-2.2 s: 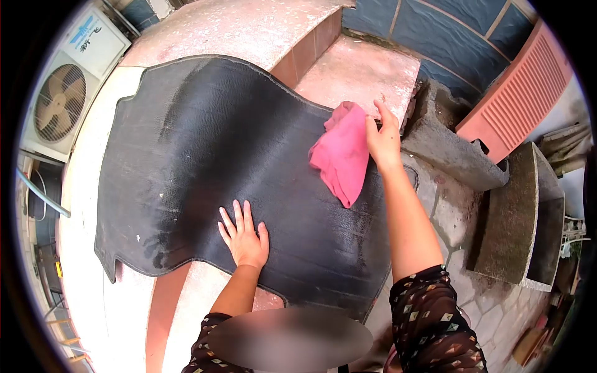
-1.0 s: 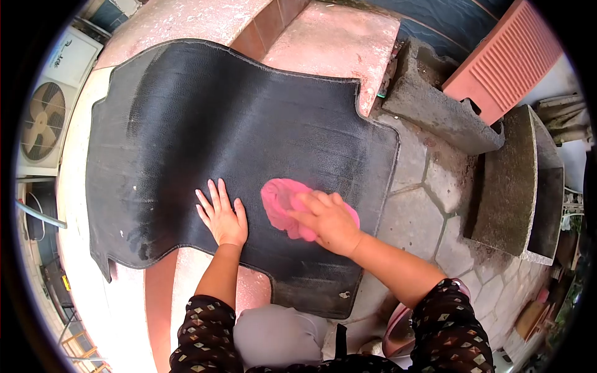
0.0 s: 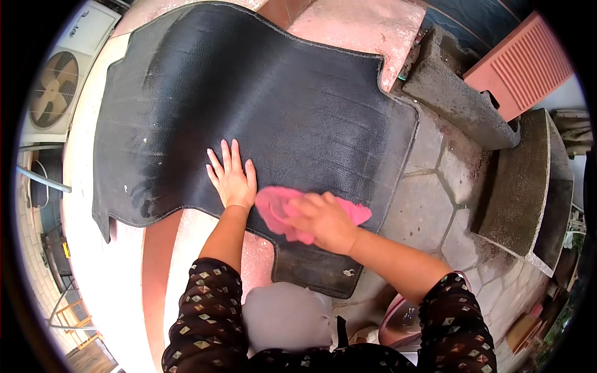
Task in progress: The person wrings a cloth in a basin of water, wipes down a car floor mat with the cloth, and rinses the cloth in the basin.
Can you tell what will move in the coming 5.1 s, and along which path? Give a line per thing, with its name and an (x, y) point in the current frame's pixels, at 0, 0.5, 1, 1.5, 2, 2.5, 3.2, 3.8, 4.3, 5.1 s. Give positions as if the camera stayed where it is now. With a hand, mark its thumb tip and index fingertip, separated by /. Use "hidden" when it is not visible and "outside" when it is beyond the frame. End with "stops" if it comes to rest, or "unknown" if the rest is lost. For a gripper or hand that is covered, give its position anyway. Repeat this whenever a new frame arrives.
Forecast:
pink cloth: (291, 214) (272, 173) (270, 123) (342, 129) (336, 159) (296, 245) (332, 205) (333, 208) (335, 209) (277, 195)
black car floor mat: (239, 123) (239, 123) (239, 123) (239, 123) (239, 123) (239, 123) (239, 123) (231, 124) (235, 124) (219, 122)
left hand: (248, 162)/(233, 140) (241, 163)/(228, 142) (230, 165)/(217, 146) (251, 162)/(224, 144) (260, 163)/(229, 143) (253, 160)/(234, 141) (215, 187)/(200, 172) (168, 203)/(177, 209) (162, 207)/(169, 216) (231, 183)/(220, 159)
right hand: (310, 219)/(293, 206) (292, 180)/(272, 171) (279, 142)/(269, 125) (347, 141)/(344, 120) (340, 170)/(330, 154) (313, 258)/(292, 240) (340, 221)/(336, 198) (341, 223)/(339, 198) (341, 224)/(340, 200) (285, 208)/(274, 182)

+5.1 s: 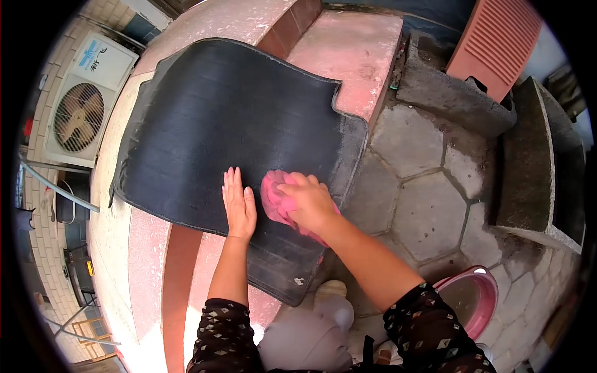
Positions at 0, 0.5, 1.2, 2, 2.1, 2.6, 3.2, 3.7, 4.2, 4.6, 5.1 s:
pink cloth: (284, 199) (333, 133) (326, 170) (348, 140) (351, 136) (352, 132) (333, 142) (317, 189) (300, 220) (284, 224) (268, 252)
left hand: (244, 189)/(234, 170) (266, 187)/(253, 168) (266, 186)/(254, 167) unknown
right hand: (293, 210)/(280, 187) (345, 138)/(336, 125) (341, 172)/(333, 154) (361, 145)/(354, 129) (364, 139)/(358, 125) (359, 144)/(356, 125) (343, 143)/(340, 128) (324, 201)/(322, 185) (307, 233)/(303, 220) (293, 232)/(287, 220) (278, 264)/(269, 253)

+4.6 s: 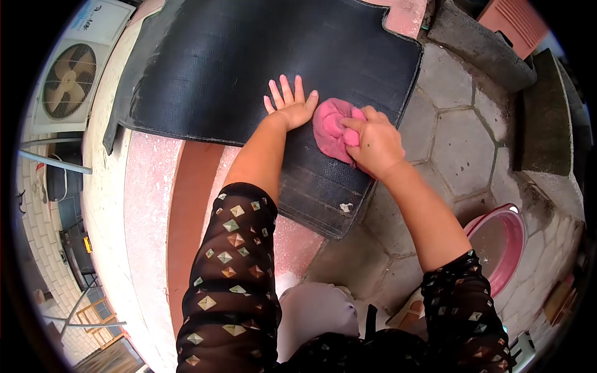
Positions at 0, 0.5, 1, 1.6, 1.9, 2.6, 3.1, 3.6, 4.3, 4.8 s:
pink cloth: (339, 131) (316, 168) (338, 214) (309, 212) (299, 204) (301, 168) (312, 192) (336, 185) (363, 213) (345, 163)
right hand: (349, 141)/(343, 126) (328, 182)/(317, 169) (353, 225)/(343, 218) (312, 213)/(301, 202) (282, 206)/(279, 193) (290, 164)/(295, 154) (308, 189)/(307, 183) (339, 184)/(345, 181) (371, 208)/(351, 209) (336, 194)/(331, 149)

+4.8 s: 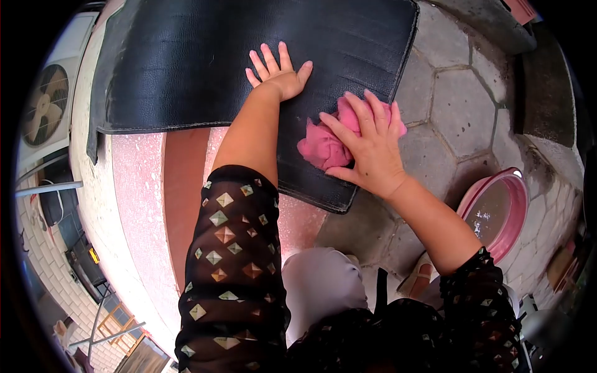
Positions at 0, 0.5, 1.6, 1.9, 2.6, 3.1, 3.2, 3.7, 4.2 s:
pink cloth: (343, 132) (325, 157) (321, 179) (326, 156) (364, 153) (367, 156) (358, 183) (323, 115) (319, 92)
right hand: (336, 166)/(327, 119) (304, 175)/(294, 165) (326, 189)/(319, 178) (301, 181)/(301, 178) (360, 169)/(353, 169) (356, 174)/(349, 170) (334, 210)/(331, 203) (318, 116)/(325, 98) (317, 82)/(328, 71)

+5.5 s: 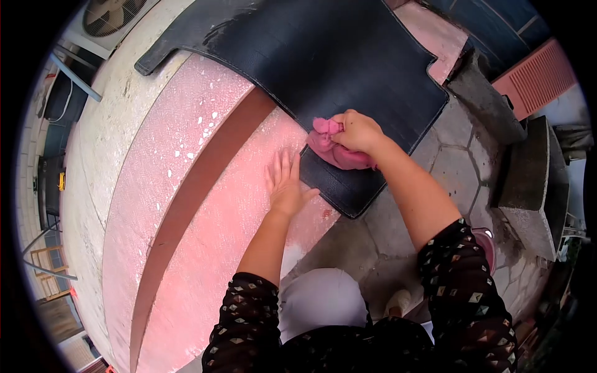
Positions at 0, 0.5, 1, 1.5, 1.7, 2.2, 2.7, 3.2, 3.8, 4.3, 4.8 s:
pink cloth: (336, 145) (415, 180) (419, 209) (443, 202) (446, 207) (486, 196) (489, 72) (442, 144) (377, 186) (423, 159) (396, 157)
black car floor mat: (312, 58) (319, 63) (322, 55) (321, 56) (323, 59) (328, 59) (262, 70) (261, 92) (276, 97) (323, 93) (351, 99)
right hand: (336, 135)/(330, 128) (415, 180)/(406, 175) (411, 200)/(410, 195) (446, 194)/(446, 188) (447, 199)/(447, 194) (485, 192)/(486, 182) (496, 69)/(491, 50) (445, 133)/(443, 117) (375, 174)/(368, 163) (415, 148)/(410, 140) (394, 157)/(391, 141)

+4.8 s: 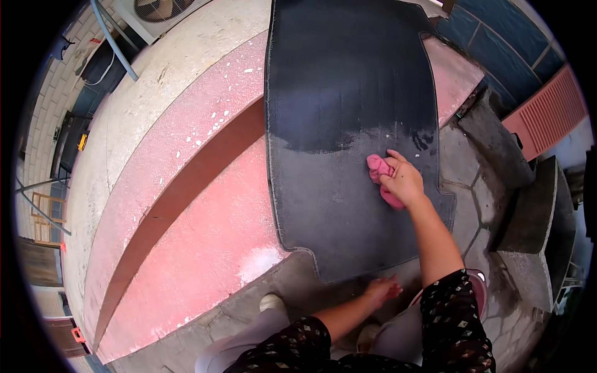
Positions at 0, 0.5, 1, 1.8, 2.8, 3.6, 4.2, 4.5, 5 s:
pink cloth: (385, 179) (335, 155) (322, 145) (283, 195) (318, 171) (479, 284) (447, 308) (446, 325) (470, 253)
left hand: (391, 271)/(394, 275) (279, 221)/(264, 178) (281, 221)/(277, 191) (280, 225)/(276, 195) (281, 220)/(269, 184) (308, 198)/(305, 169) stops
right hand: (383, 178)/(382, 163) (328, 145)/(332, 130) (317, 157)/(330, 129) (292, 201)/(282, 188) (324, 171)/(320, 153) (485, 283)/(495, 275) (420, 321)/(441, 302) (459, 320)/(459, 316) (478, 254)/(478, 231)

